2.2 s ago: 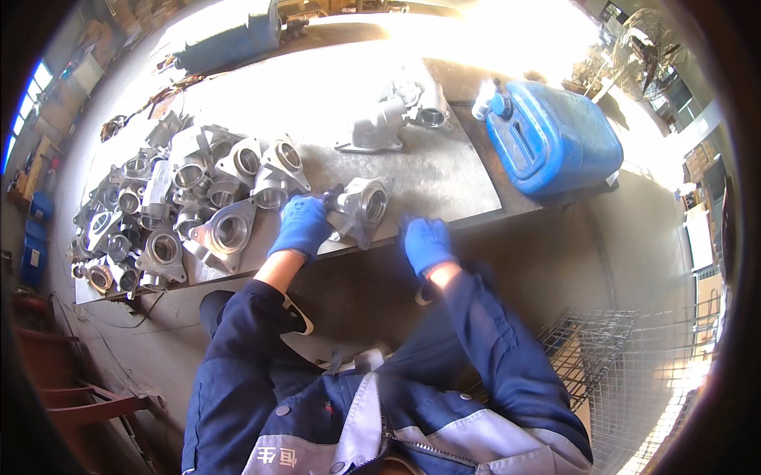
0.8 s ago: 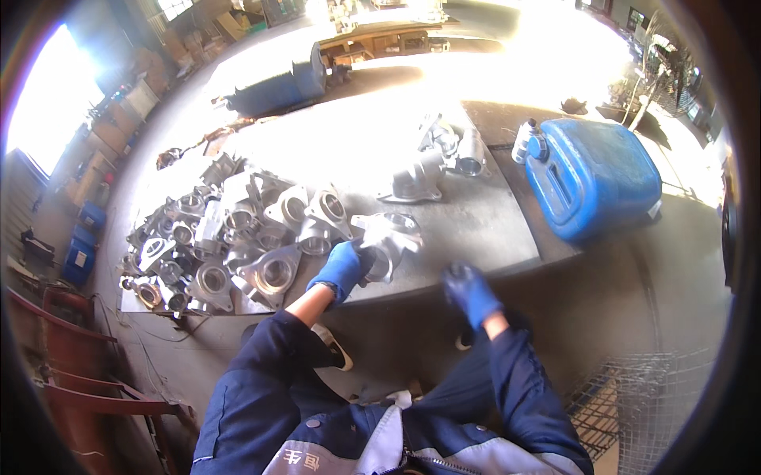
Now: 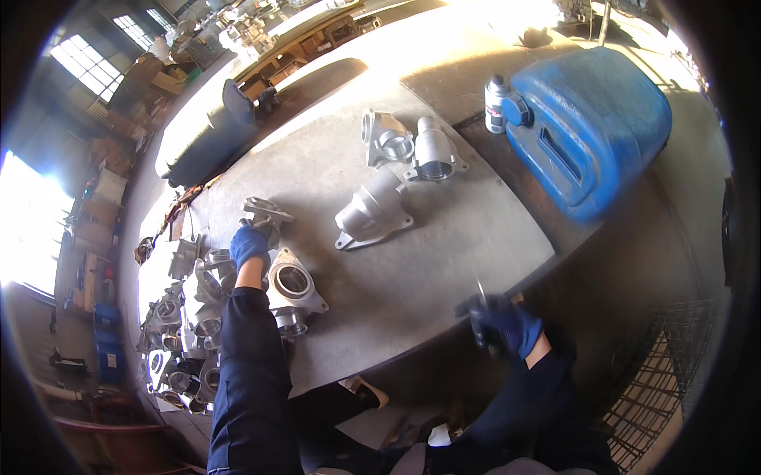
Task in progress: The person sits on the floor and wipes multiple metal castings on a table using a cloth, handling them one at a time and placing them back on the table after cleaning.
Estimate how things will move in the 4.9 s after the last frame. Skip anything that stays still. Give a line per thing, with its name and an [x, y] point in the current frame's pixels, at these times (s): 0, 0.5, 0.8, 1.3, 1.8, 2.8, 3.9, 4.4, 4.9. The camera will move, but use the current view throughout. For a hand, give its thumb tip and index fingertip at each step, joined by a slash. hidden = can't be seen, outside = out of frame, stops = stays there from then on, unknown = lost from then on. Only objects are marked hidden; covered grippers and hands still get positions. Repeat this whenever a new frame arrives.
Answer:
flanged silver metal casting: [373, 211] [385, 202] [392, 304] [393, 334] [397, 333] [389, 322] [393, 320] [373, 327] [379, 294]
thin metal hand tool: [485, 304] [489, 311] [445, 317] [422, 356] [429, 301] hidden [426, 323] [415, 328] [426, 269]
left hand: [265, 227]/[249, 230] [390, 208]/[377, 172] [388, 316]/[396, 266] [385, 348]/[396, 301] [382, 350]/[396, 302] [385, 334]/[394, 290] [386, 334]/[396, 289] [377, 335]/[385, 284] [360, 298]/[360, 271]
right hand: [474, 312]/[460, 314] [493, 303]/[468, 296] [447, 319]/[446, 309] [421, 360]/[425, 357] [436, 307]/[438, 302] [438, 309]/[442, 308] [423, 334]/[427, 324] [401, 332]/[407, 320] [421, 271]/[427, 266]

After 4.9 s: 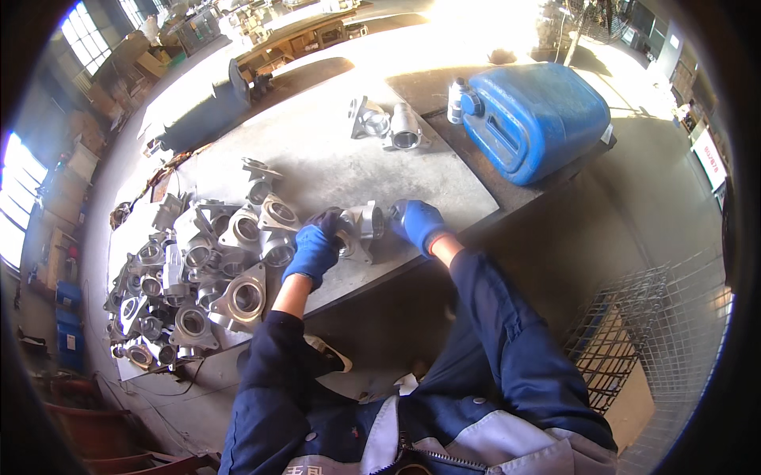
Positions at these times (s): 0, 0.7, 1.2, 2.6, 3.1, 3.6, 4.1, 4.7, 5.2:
flanged silver metal casting: [358, 228] [365, 228] [349, 233] [362, 229] [346, 224] [368, 242] [375, 242] stops
thin metal hand tool: [395, 216] [389, 237] [384, 252] [392, 231] [428, 292] [420, 281] [402, 261] hidden hidden
left hand: [339, 238]/[342, 212] [344, 226]/[344, 219] [338, 222]/[335, 198] [356, 244]/[351, 206] [348, 247]/[356, 223] [386, 278]/[376, 248] [360, 282]/[345, 245] [369, 289]/[354, 249] [368, 284]/[347, 247]
right hand: [392, 216]/[396, 216] [395, 235]/[397, 239] [367, 244]/[372, 247] [395, 234]/[395, 232] [416, 269]/[409, 274] [418, 272]/[418, 269] [405, 265]/[406, 261] [373, 279]/[381, 289] [411, 260]/[413, 260]

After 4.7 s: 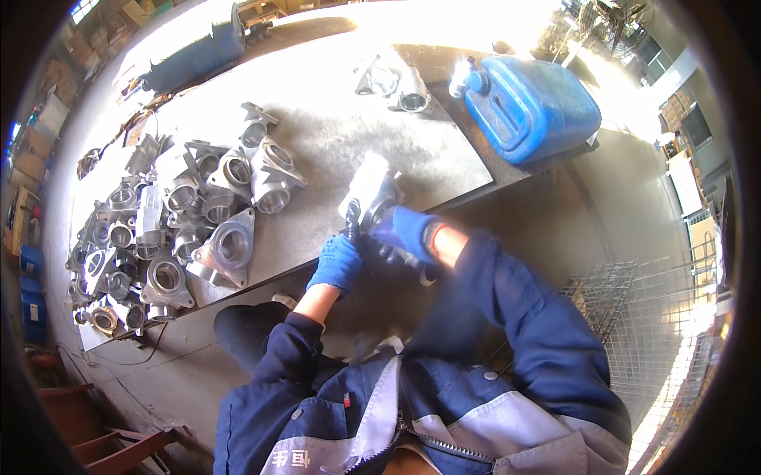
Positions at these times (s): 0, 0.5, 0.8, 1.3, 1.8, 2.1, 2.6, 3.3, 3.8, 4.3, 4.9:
flanged silver metal casting: [372, 194] [371, 196] [355, 193] [350, 189] [352, 192] [350, 199] [360, 199] [342, 181] [351, 172] [349, 173] [367, 155]
thin metal hand tool: hidden hidden hidden hidden hidden hidden [346, 252] hidden hidden [366, 173] [374, 149]
left hand: [359, 245]/[349, 202] [357, 240]/[341, 199] [355, 231]/[331, 197] [359, 232]/[329, 199] [348, 158]/[343, 153] [364, 160]/[366, 159] [361, 152]/[361, 153] [327, 206]/[321, 201] [343, 147]/[344, 144] [346, 148]/[349, 146] [361, 114]/[357, 128]
right hand: [370, 233]/[375, 245] [402, 220]/[402, 220] [384, 203]/[388, 203] [373, 177]/[373, 174] [367, 193]/[371, 188] [364, 207]/[365, 207] [353, 265]/[355, 262] [343, 195]/[344, 194] [371, 169]/[369, 168] [375, 180]/[374, 182] [388, 140]/[391, 142]

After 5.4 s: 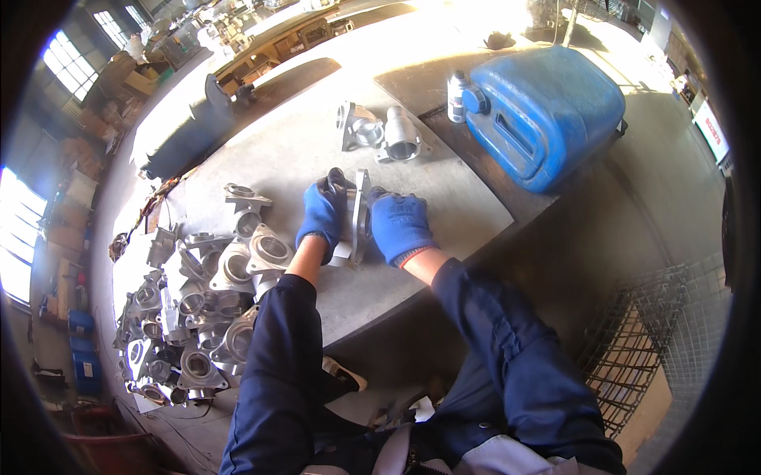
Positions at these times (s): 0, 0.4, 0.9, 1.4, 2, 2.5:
flanged silver metal casting: [356, 217] [355, 215] [359, 217] [361, 247] [352, 266] [359, 266]
thin metal hand tool: [373, 196] [374, 207] [367, 254] [391, 268] [372, 266] [362, 257]
left hand: [338, 170]/[346, 189] [341, 168]/[348, 186] [341, 171]/[347, 186] [352, 206]/[356, 214] [311, 259]/[307, 228] [344, 282]/[338, 252]
right hand: [380, 206]/[380, 206] [375, 217]/[378, 221] [369, 268]/[369, 270] [388, 283]/[389, 274] [364, 272]/[375, 263] [370, 261]/[374, 252]

